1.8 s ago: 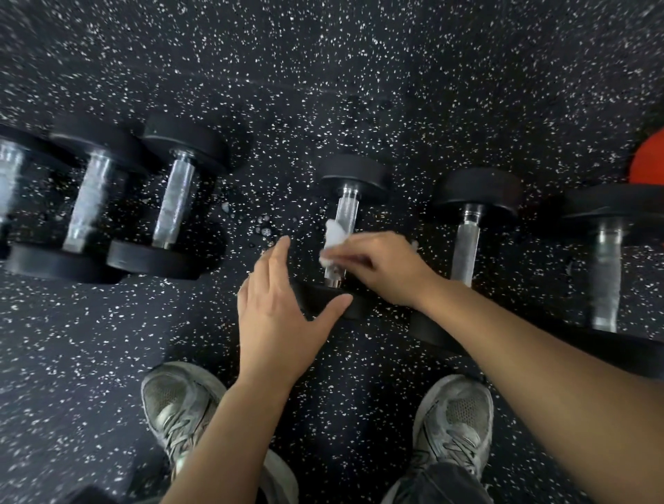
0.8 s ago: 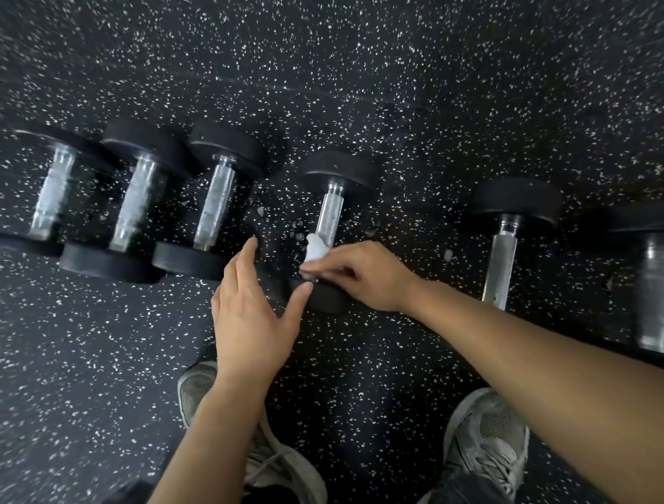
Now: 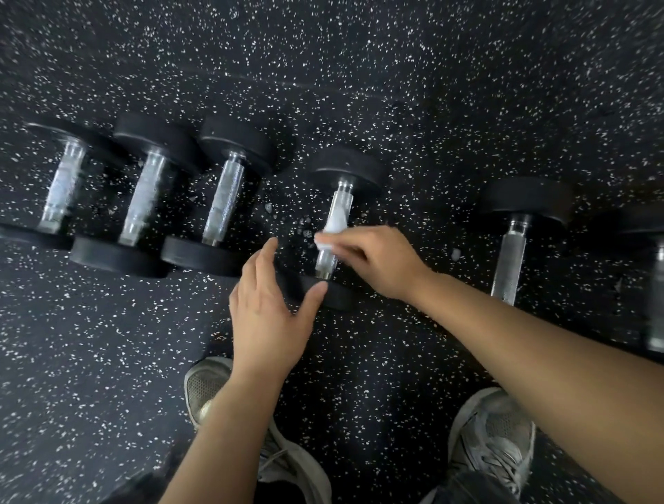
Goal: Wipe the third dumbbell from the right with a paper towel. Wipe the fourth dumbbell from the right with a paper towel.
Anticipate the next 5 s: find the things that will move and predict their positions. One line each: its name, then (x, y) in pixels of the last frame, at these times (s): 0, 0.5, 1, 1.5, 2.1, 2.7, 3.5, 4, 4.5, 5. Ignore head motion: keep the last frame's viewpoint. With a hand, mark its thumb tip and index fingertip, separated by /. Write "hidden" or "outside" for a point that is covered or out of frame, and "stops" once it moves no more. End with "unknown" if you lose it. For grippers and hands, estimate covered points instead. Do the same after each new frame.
white paper towel: (332, 229) (363, 245) (394, 243) (426, 209) (388, 217) (273, 210) (301, 225) (282, 192) (273, 205) (303, 206)
small black dumbbell with chrome handle: (334, 229) (369, 237) (394, 243) (420, 253) (417, 247) stops
small black dumbbell with chrome handle: (223, 201) (223, 201) (223, 201) (223, 201) (223, 201) (221, 199) (249, 204) (270, 214) (281, 212) (304, 221)
left hand: (321, 281)/(270, 240) (341, 291)/(305, 255) (410, 305)/(348, 252) (445, 311)/(370, 253) (381, 268)/(305, 214) (200, 237)/(149, 210) (216, 233)/(174, 218) (269, 253)/(210, 223) (258, 252)/(215, 229) (267, 257)/(232, 233)
right hand: (332, 242)/(317, 229) (364, 263)/(347, 254) (393, 263)/(375, 249) (426, 224)/(409, 213) (397, 216)/(376, 198) (275, 203)/(261, 188) (302, 223)/(294, 206) (285, 194)/(276, 173) (277, 223)/(258, 208) (304, 220)/(283, 201)

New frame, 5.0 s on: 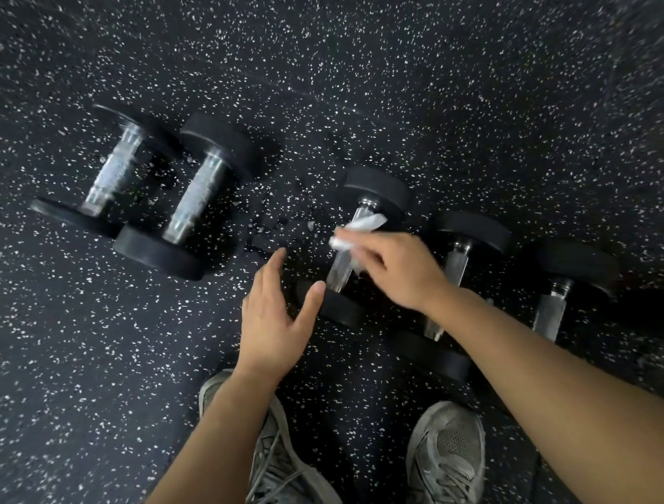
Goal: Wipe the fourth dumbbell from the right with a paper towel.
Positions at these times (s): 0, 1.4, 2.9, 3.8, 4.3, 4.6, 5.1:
white paper towel: (356, 234) (370, 252) (398, 259) (399, 243) (359, 273) (337, 268) (311, 262)
small black dumbbell with chrome handle: (350, 247) (374, 256) (391, 263) (378, 260) (368, 252) (353, 245) (328, 232)
left hand: (320, 281)/(280, 248) (374, 301)/(319, 250) (405, 322)/(338, 260) (379, 311)/(310, 252) (345, 296)/(283, 252) (335, 286)/(274, 241) (334, 299)/(268, 243)
right hand: (355, 248)/(337, 226) (375, 264)/(349, 249) (398, 277)/(380, 259) (402, 250)/(397, 225) (375, 276)/(355, 255) (350, 282)/(329, 268) (333, 276)/(310, 260)

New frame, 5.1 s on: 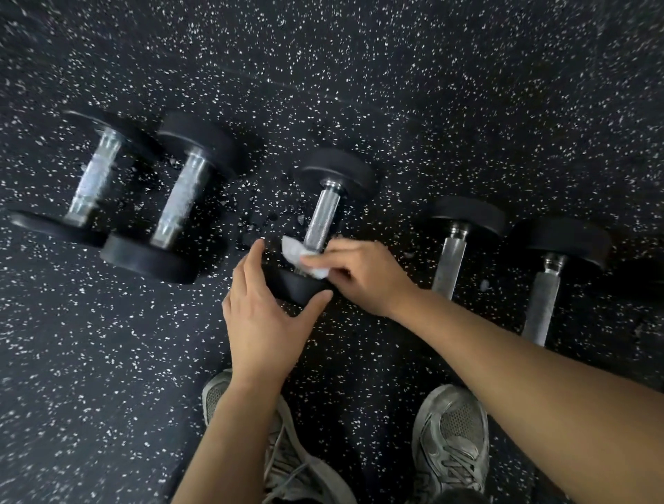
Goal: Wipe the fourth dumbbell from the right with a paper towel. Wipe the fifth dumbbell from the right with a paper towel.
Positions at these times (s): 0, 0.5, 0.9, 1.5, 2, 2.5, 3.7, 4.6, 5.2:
white paper towel: (303, 257) (269, 252) (255, 214) (244, 244) (273, 254) (308, 267) (346, 259) (261, 232) (285, 256)
small black dumbbell with chrome handle: (319, 225) (286, 216) (263, 211) (256, 208) (291, 219) (316, 226) (361, 244) (350, 241) (350, 241)
left hand: (328, 292)/(258, 242) (288, 274)/(218, 232) (260, 259)/(197, 226) (252, 260)/(190, 228) (253, 262)/(209, 217) (312, 282)/(256, 233) (366, 299)/(297, 245) (154, 231)/(110, 201) (174, 250)/(105, 217)
right hand: (326, 270)/(302, 256) (301, 254)/(272, 248) (285, 225)/(258, 216) (275, 248)/(247, 239) (298, 259)/(272, 250) (330, 275)/(310, 263) (372, 279)/(347, 263) (280, 242)/(261, 223) (305, 271)/(281, 249)

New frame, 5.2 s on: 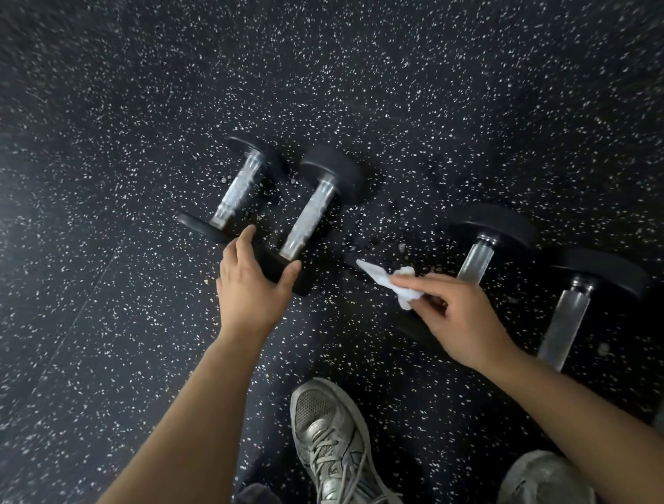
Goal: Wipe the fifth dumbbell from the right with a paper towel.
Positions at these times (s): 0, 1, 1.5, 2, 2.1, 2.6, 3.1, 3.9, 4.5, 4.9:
white paper towel: (394, 283) (370, 219) (373, 221) (379, 239) (363, 274) (364, 282) (368, 251) (362, 215) (334, 231) (355, 208)
black dumbbell with foamy chrome handle: (308, 219) (364, 254) (367, 257) (376, 258) (380, 256) (387, 259) (386, 262) (347, 244) (342, 239) (333, 236)
left hand: (297, 261)/(248, 226) (343, 301)/(302, 255) (354, 304)/(307, 259) (347, 297)/(308, 256) (348, 298)/(310, 256) (372, 312)/(325, 262) (387, 322)/(333, 267) (340, 296)/(290, 262) (325, 288)/(277, 255) (321, 288)/(269, 254)
right hand: (411, 300)/(393, 275) (388, 231)/(371, 212) (392, 229)/(372, 214) (401, 246)/(378, 228) (390, 272)/(362, 259) (390, 280)/(361, 270) (396, 256)/(370, 240) (375, 234)/(367, 212) (357, 249)/(346, 236) (359, 244)/(356, 208)

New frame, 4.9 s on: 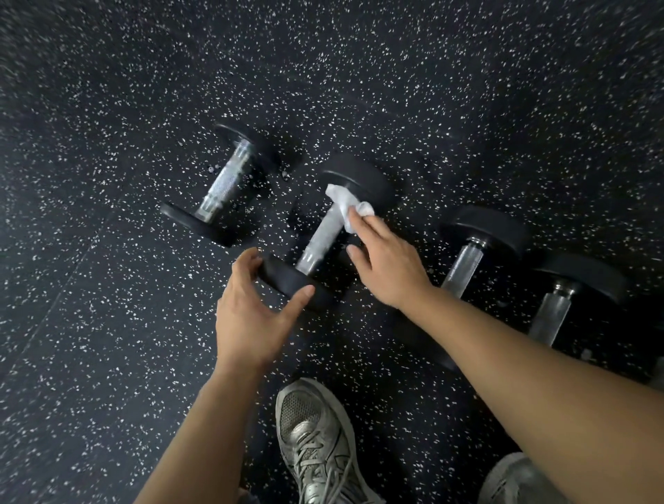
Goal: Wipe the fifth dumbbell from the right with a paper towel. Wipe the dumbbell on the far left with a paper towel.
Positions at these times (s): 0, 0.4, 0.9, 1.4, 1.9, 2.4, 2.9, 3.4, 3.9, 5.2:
white paper towel: (349, 206) (320, 211) (335, 240) (353, 228) (347, 233) (324, 217) (313, 209) (285, 244) (319, 261) (250, 169)
black dumbbell with foamy chrome handle: (325, 234) (315, 227) (322, 230) (336, 236) (332, 234) (331, 236) (319, 230) (315, 224) (345, 235) (321, 228)
left hand: (311, 289)/(257, 251) (291, 276)/(247, 245) (304, 284)/(255, 247) (320, 293)/(278, 250) (309, 287)/(272, 251) (311, 289)/(274, 251) (286, 275)/(254, 250) (277, 267)/(246, 249) (297, 258)/(276, 224) (178, 196)/(138, 157)
right hand: (351, 243)/(349, 206) (333, 261)/(321, 218) (340, 239)/(335, 227) (345, 238)/(353, 202) (351, 235)/(349, 213) (342, 231)/(335, 206) (334, 230)/(319, 211) (314, 267)/(292, 254) (334, 266)/(312, 257) (275, 184)/(251, 156)

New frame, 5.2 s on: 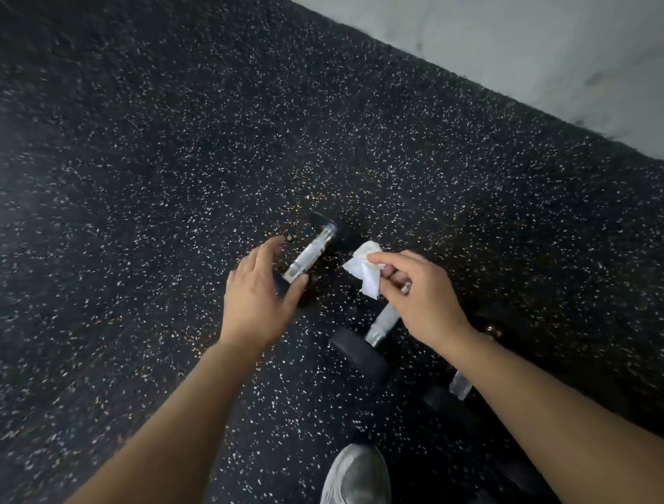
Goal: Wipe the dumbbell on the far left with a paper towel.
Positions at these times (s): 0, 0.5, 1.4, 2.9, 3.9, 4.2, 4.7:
white paper towel: (365, 267) (322, 252) (296, 267) (332, 270) (318, 281) (320, 266) (298, 271)
thin-plated black dumbbell: (308, 256) (306, 255) (310, 256) (326, 273) (327, 268) (320, 264) (312, 256)
left hand: (304, 275)/(278, 240) (287, 279)/(253, 255) (297, 288)/(267, 263) (315, 305)/(284, 277) (306, 302)/(279, 280) (299, 298)/(272, 276) (293, 291)/(263, 270)
right hand: (382, 282)/(370, 259) (329, 256)/(318, 243) (301, 271)/(287, 262) (331, 266)/(325, 255) (318, 284)/(309, 271) (316, 270)/(307, 258) (302, 276)/(290, 264)

